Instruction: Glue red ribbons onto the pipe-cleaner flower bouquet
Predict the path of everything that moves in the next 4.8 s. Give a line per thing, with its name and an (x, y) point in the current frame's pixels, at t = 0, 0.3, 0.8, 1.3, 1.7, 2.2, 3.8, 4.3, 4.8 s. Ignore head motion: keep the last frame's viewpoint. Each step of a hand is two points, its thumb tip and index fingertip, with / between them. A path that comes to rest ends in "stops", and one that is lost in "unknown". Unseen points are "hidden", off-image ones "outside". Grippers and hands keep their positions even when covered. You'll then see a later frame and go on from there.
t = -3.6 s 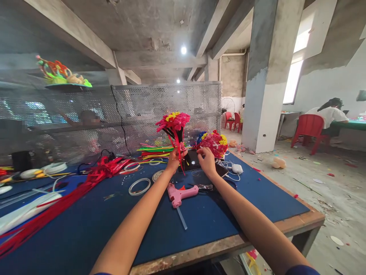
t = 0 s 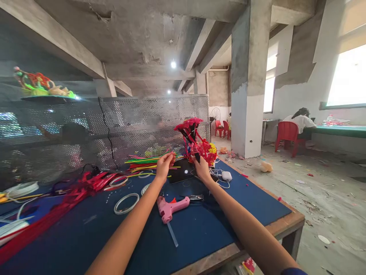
pink and yellow pipe-cleaner bouquet with red ribbons: (191, 136) (182, 135) (172, 139) (175, 136) (177, 134) (175, 135) (206, 165) (216, 158) (195, 148)
left hand: (174, 154)/(174, 153) (164, 142)/(171, 141) (172, 145)/(170, 146) (163, 148)/(163, 148) (168, 143)/(167, 144) (161, 141)/(160, 143) (206, 171)/(211, 149) (219, 183)/(229, 168) (170, 143)/(170, 135)

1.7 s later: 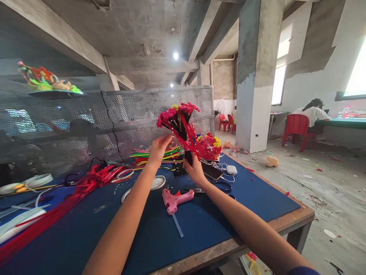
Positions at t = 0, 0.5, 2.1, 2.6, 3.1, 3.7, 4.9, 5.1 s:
pink and yellow pipe-cleaner bouquet with red ribbons: (181, 128) (180, 128) (213, 159) (224, 151) (201, 141) (185, 134) (208, 129) (191, 128)
left hand: (172, 136)/(171, 138) (165, 135)/(164, 136) (213, 165)/(219, 142) (226, 177)/(238, 162) (174, 137)/(174, 128) (173, 138)/(175, 134) (180, 152)/(181, 149) (182, 149)/(182, 146)

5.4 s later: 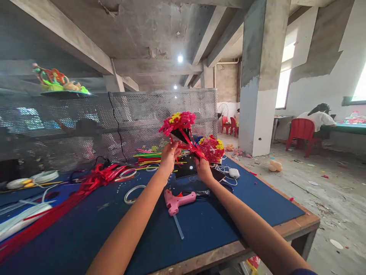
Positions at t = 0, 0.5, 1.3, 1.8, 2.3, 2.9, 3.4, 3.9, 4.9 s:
pink and yellow pipe-cleaner bouquet with red ribbons: (181, 132) (184, 135) (189, 139) (193, 131) (187, 135) (180, 136) (189, 132) (196, 128) (180, 135)
left hand: (179, 142)/(177, 142) (168, 138)/(170, 137) (181, 143)/(185, 141) (176, 141)/(182, 141) (152, 130)/(155, 128) (171, 133)/(173, 116) (130, 122)/(123, 117) (166, 134)/(165, 131) (183, 148)/(182, 150)

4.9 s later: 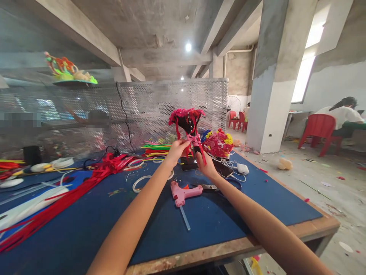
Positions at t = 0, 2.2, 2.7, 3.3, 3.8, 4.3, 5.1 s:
pink and yellow pipe-cleaner bouquet with red ribbons: (188, 127) (199, 118) (197, 125) (194, 131) stops
thin white tape roll: (142, 184) (142, 184) (142, 184) (140, 182) (154, 169) (163, 171) (162, 168)
left hand: (192, 141)/(190, 143) (228, 227)/(219, 234) (148, 198)/(153, 199) (136, 192)/(139, 175) (152, 175)/(149, 165) (162, 179)/(161, 165) (161, 176)/(159, 164)
right hand: (196, 152)/(196, 157) (197, 140)/(196, 139) (191, 140)/(192, 138) (190, 157)/(192, 154) (178, 161)/(178, 161) (181, 178)/(178, 179) (181, 164)/(181, 165)

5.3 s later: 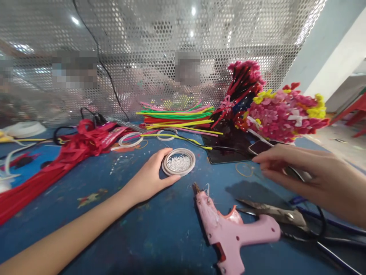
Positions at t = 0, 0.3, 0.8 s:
right hand: (266, 171)/(257, 164) (266, 170)/(257, 170) (323, 210)/(294, 199)

